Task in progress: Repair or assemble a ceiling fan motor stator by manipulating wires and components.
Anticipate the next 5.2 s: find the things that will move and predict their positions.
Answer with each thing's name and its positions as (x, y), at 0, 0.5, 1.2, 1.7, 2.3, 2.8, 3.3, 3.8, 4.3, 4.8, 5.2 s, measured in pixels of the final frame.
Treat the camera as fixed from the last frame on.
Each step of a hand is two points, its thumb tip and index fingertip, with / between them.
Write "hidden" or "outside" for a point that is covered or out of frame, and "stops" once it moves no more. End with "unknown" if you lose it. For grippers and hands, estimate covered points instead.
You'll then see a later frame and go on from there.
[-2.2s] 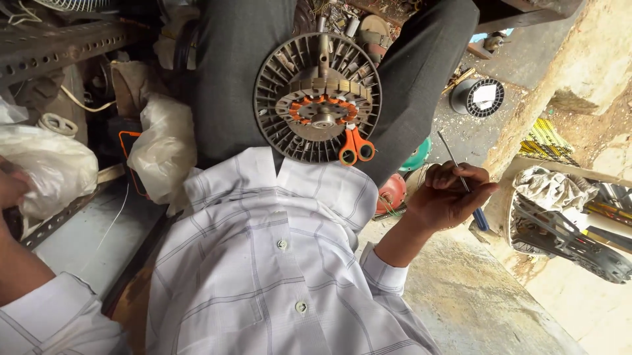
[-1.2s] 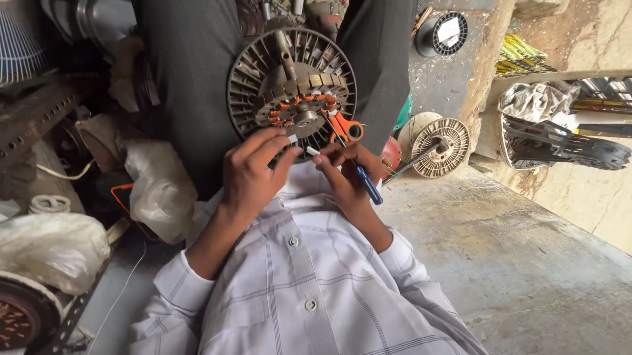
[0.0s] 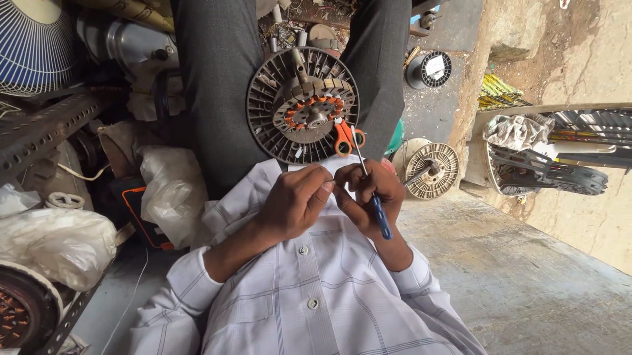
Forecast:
orange-handled scissors: (347, 135) (347, 135) (346, 127) (366, 137) (338, 191) (343, 183) (329, 181) (336, 204) (333, 198) (331, 195) (331, 191)
blue-handled screwdriver: (374, 198) (375, 189) (321, 159) (322, 143) stops
small white insulation paper piece: (332, 181) (331, 182) (304, 163) (315, 164) (317, 162) (317, 164) (323, 169) (322, 167) (316, 155) (317, 151) (313, 148)
left hand: (332, 184)/(326, 187) (326, 182)/(322, 182) (301, 160)/(302, 172) (315, 163)/(311, 172) (314, 159)/(312, 168) (314, 162)/(309, 178) (318, 169)/(312, 182) (322, 167)/(318, 171) (317, 159)/(313, 169) (318, 153)/(311, 172) (313, 152)/(307, 172)
right hand: (336, 190)/(366, 198) (338, 187)/(364, 188) (334, 162)/(321, 149) (370, 148)/(372, 122) (344, 205)/(337, 182) (339, 190)/(336, 163) (333, 184)/(333, 161) (338, 230)/(325, 192) (341, 220)/(335, 187) (341, 212)/(337, 184) (341, 204)/(336, 185)

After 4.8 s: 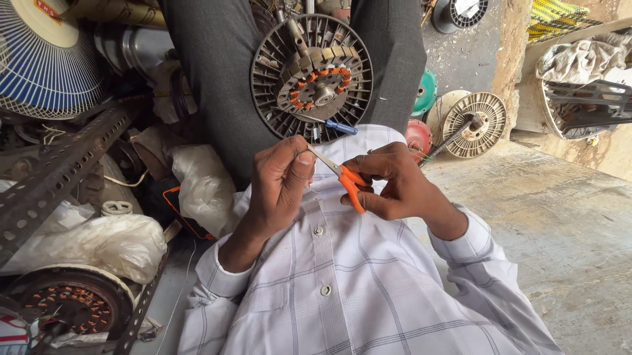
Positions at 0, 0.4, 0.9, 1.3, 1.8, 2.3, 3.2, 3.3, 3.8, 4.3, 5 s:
fan stator with copper windings and shaft: (319, 84) (319, 84) (319, 84) (319, 84) (319, 84) (319, 84) (313, 109) (314, 107) stops
orange-handled scissors: (346, 177) (345, 172) (369, 97) stops
small white insulation paper piece: (309, 147) (304, 144) (308, 147) (305, 139) (320, 140) (322, 132) (306, 106) (307, 103) (297, 99) hidden hidden
left hand: (308, 151)/(307, 169) (303, 150)/(303, 169) (307, 146)/(305, 144) (296, 139)/(302, 132) (283, 137)/(282, 129) (272, 136)/(268, 130) (286, 106)/(281, 84) (287, 106)/(284, 82) (291, 104)/(284, 88) stops
right hand: (348, 204)/(341, 174) (348, 194)/(341, 174) (366, 103)/(367, 77) (361, 110)/(356, 89) (322, 144)/(324, 134) (324, 132)/(327, 123) (312, 106)/(310, 100) (311, 105)/(309, 99) (301, 98)/(300, 90) (306, 99)/(298, 89) (310, 105)/(296, 91)

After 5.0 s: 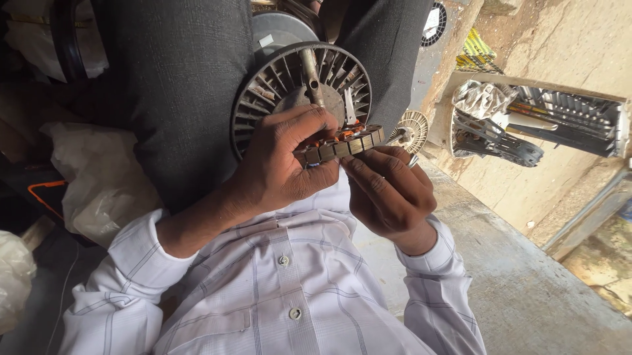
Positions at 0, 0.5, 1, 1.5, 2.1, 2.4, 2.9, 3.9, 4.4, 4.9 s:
small white insulation paper piece: hidden hidden hidden hidden hidden hidden (394, 173) (362, 162) stops
left hand: (338, 164)/(331, 141) (333, 168)/(326, 152) (327, 171)/(324, 155) (327, 172)/(324, 152) (327, 174)/(327, 152) (332, 166)/(332, 150) (337, 168)/(336, 146) (337, 167)/(332, 144) (341, 165)/(340, 140) (338, 166)/(336, 148)
right hand: (351, 162)/(350, 155) (357, 171)/(349, 161) (356, 172)/(348, 166) (343, 164)/(343, 159) (340, 168)/(359, 160) (340, 164)/(353, 165) (408, 172)/(406, 172) (355, 161)/(372, 162) (355, 161)/(366, 166) (360, 162)/(366, 162)

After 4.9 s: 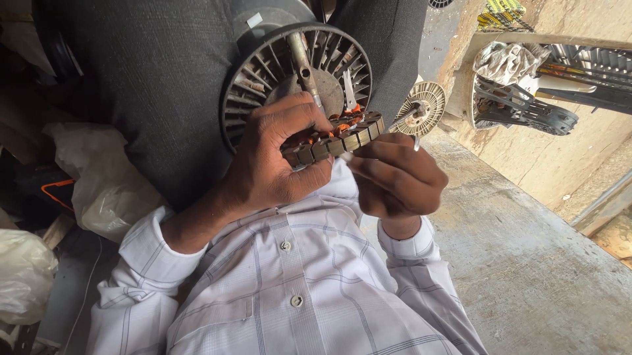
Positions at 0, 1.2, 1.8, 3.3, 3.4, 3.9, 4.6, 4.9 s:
fan stator with copper windings and shaft: (333, 138) (332, 135) (335, 144) (347, 138) (347, 142) (335, 121) stops
small white insulation paper piece: hidden hidden hidden hidden hidden hidden (318, 171) (319, 191)
left hand: (326, 161)/(323, 142) (326, 155)/(323, 141) (330, 163)/(326, 137) (330, 150)/(333, 124) (329, 155)/(336, 128) (317, 163)/(315, 119) (287, 187)/(279, 181) (318, 197)/(312, 193)
right hand: (351, 155)/(355, 156) (346, 148)/(347, 148) (333, 159)/(360, 155) (339, 146)/(363, 153) (333, 157)/(358, 154) (316, 177)/(314, 159) (320, 174)/(327, 169) (321, 194)/(333, 175)

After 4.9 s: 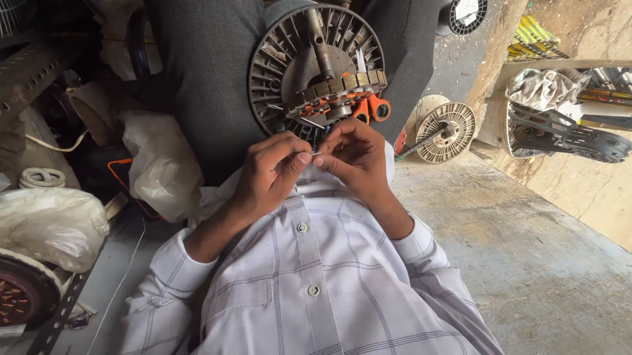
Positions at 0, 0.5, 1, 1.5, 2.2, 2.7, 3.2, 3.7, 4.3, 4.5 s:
orange-handled scissors: (368, 104) (368, 104) (369, 104) (354, 186) (329, 186) (331, 184) (334, 180) (364, 129) (351, 83) (351, 83)
small white insulation paper piece: (314, 155) (302, 150) (309, 147) (315, 151) (316, 157) (312, 159) (307, 158) (304, 155) (312, 142) (333, 143)
left hand: (310, 155)/(307, 155) (297, 144)/(295, 150) (304, 145)/(295, 145) (308, 148)/(299, 147) (312, 159)/(296, 171) (307, 157)/(291, 162) (297, 154)/(280, 161) (297, 153)/(275, 143) (309, 158)/(288, 152) (303, 133)/(278, 111)
right hand: (318, 161)/(330, 143) (359, 124)/(364, 117) (367, 117)/(379, 90) (356, 200)/(355, 166) (338, 212)/(322, 171) (342, 214)/(323, 177) (346, 206)/(332, 175) (365, 139)/(372, 113) (310, 161)/(328, 164) (334, 141)/(348, 143)

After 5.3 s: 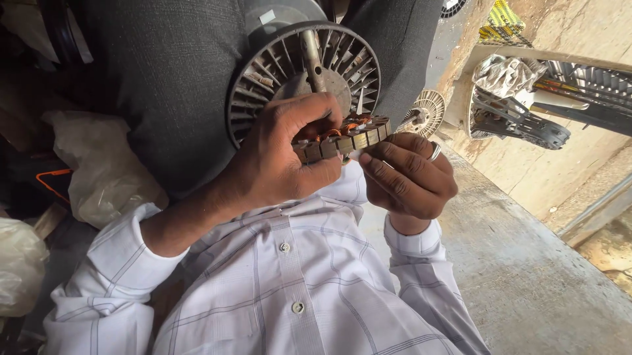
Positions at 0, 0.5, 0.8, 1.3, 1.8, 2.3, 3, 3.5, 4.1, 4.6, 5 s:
left hand: (332, 158)/(327, 139) (332, 152)/(326, 138) (333, 149)/(325, 132) (330, 153)/(323, 129) (327, 157)/(319, 126) (332, 162)/(327, 130) (348, 128)/(346, 120) (341, 151)/(338, 117) (341, 159)/(329, 125) (346, 154)/(337, 127) (346, 164)/(335, 123)
right hand: (365, 145)/(366, 154) (350, 146)/(352, 148) (354, 141)/(348, 141) (354, 142)/(341, 142) (328, 151)/(341, 142) (336, 151)/(369, 147) (356, 143)/(391, 145) (366, 158)/(385, 139) (390, 159)/(395, 153) (333, 168)/(337, 151) (357, 174)/(362, 178)

